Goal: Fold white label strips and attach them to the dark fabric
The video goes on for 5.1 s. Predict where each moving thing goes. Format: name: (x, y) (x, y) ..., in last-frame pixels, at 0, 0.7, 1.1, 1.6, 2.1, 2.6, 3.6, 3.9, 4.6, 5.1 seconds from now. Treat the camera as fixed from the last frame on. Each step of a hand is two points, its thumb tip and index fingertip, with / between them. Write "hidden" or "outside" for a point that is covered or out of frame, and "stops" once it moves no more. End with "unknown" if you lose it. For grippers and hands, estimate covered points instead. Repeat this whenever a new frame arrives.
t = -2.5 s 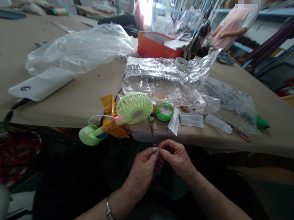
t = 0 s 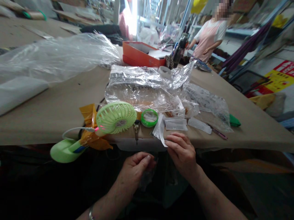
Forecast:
white label strips: (162, 136) (153, 165) (157, 165) (160, 165) (156, 169) (155, 169) (154, 171) (154, 170) (153, 174) (152, 181)
left hand: (154, 157)/(155, 161) (161, 156)/(159, 157) (162, 157)/(164, 157) (169, 160)/(169, 160) (162, 159)/(161, 161) (162, 160)/(160, 161) (159, 162)/(161, 159) (159, 161)/(161, 159) (157, 163)/(161, 165) (160, 169)/(163, 177)
right hand: (169, 145)/(163, 144) (173, 140)/(172, 130) (181, 142)/(177, 142) (161, 174)/(159, 177) (193, 137)/(195, 128) (203, 139)/(198, 137) (158, 169)/(152, 170) (159, 167)/(153, 169) (161, 163)/(158, 152) (157, 172)/(149, 166)

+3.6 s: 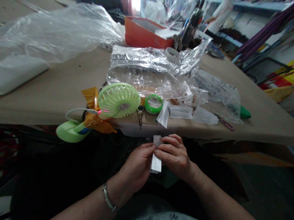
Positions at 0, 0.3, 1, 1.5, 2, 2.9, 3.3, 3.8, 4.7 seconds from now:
white label strips: (156, 155) (157, 154) (155, 158) (155, 164) (152, 161) (150, 162) (147, 161) (142, 140) (140, 133)
left hand: (162, 147)/(164, 145) (161, 146)/(164, 145) (159, 148)/(164, 150) (163, 154)/(165, 161) (160, 151)/(162, 155) (158, 152)/(160, 160) (155, 150)/(156, 160) (146, 143)/(149, 144) (138, 134)/(142, 136)
right hand: (160, 153)/(155, 154) (161, 152)/(156, 153) (163, 148)/(161, 138) (159, 156)/(152, 150) (157, 152)/(153, 141) (155, 148)/(152, 140) (155, 145)/(152, 139) (146, 138)/(147, 142) (143, 132)/(142, 136)

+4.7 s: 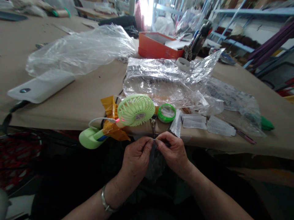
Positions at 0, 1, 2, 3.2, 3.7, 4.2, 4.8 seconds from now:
white label strips: hidden hidden (181, 129) (173, 164) (175, 165) (170, 168) (173, 168)
left hand: (152, 143)/(156, 145) (148, 152)/(151, 147) (169, 159)/(170, 163) (179, 153)/(181, 155) (185, 158)/(185, 158) (178, 156)/(177, 158) (181, 158)/(181, 158)
right hand: (158, 142)/(157, 145) (167, 119)/(166, 108) (187, 139)/(182, 137) (200, 139)/(196, 141) (179, 171)/(176, 177) (209, 140)/(213, 129) (180, 171)/(176, 172)

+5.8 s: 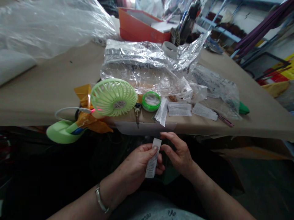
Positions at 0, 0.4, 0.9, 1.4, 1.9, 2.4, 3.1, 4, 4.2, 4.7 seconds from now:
white label strips: (153, 158) (152, 159) (150, 159) (139, 139) (137, 133) (138, 130) hidden hidden hidden hidden
white label strips: hidden hidden hidden hidden hidden hidden hidden (164, 121) (166, 128) (161, 149)
left hand: (160, 146)/(163, 150) (160, 148)/(163, 152) (157, 146)/(159, 153) (142, 144)/(146, 145) (136, 135)/(140, 136) (135, 132)/(140, 135) (137, 139)/(139, 134) (168, 130)/(170, 137) (168, 128)/(173, 136) (170, 140)/(170, 142)
right hand: (165, 146)/(161, 136) (159, 148)/(153, 140) (155, 144)/(157, 146) (142, 140)/(144, 143) (139, 133)/(141, 137) (140, 131)/(140, 134) (163, 131)/(161, 127) (169, 128)/(166, 126) (172, 137)/(169, 136) (175, 124)/(175, 113)

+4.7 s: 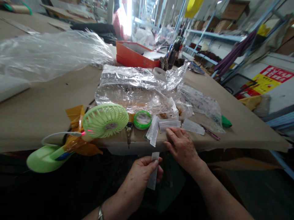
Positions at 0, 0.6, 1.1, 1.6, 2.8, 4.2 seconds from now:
white label strips: (153, 170) (154, 173) (151, 177) (148, 179) (144, 182) (135, 166)
left hand: (161, 159)/(162, 161) (161, 163)/(163, 163) (159, 164)/(161, 166) (156, 166)/(157, 169) (151, 168)/(156, 171) (143, 170)/(146, 176)
right hand: (167, 142)/(166, 130) (161, 175)/(157, 180) (169, 167)/(165, 154) (193, 142)/(190, 139) (160, 167)/(156, 162) (138, 164)/(141, 168)

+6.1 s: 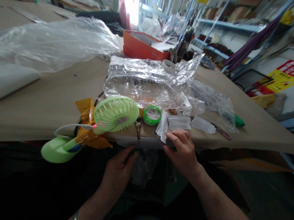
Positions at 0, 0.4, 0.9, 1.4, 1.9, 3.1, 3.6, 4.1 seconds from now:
white label strips: hidden (166, 136) (168, 152) (162, 166) (167, 166) (165, 174) (160, 172) (159, 176)
left hand: (137, 154)/(138, 149) (156, 159)/(159, 165) (170, 147)/(174, 154) (170, 158)/(169, 160) (176, 157)/(176, 158) (174, 164)/(174, 167) (170, 162)/(172, 163) (165, 164)/(168, 167)
right hand: (165, 144)/(165, 137) (169, 143)/(168, 145) (170, 166)/(168, 167) (177, 137)/(176, 130) (172, 171)/(168, 174) (203, 149)/(199, 149) (164, 175)/(160, 178) (171, 166)/(168, 153)

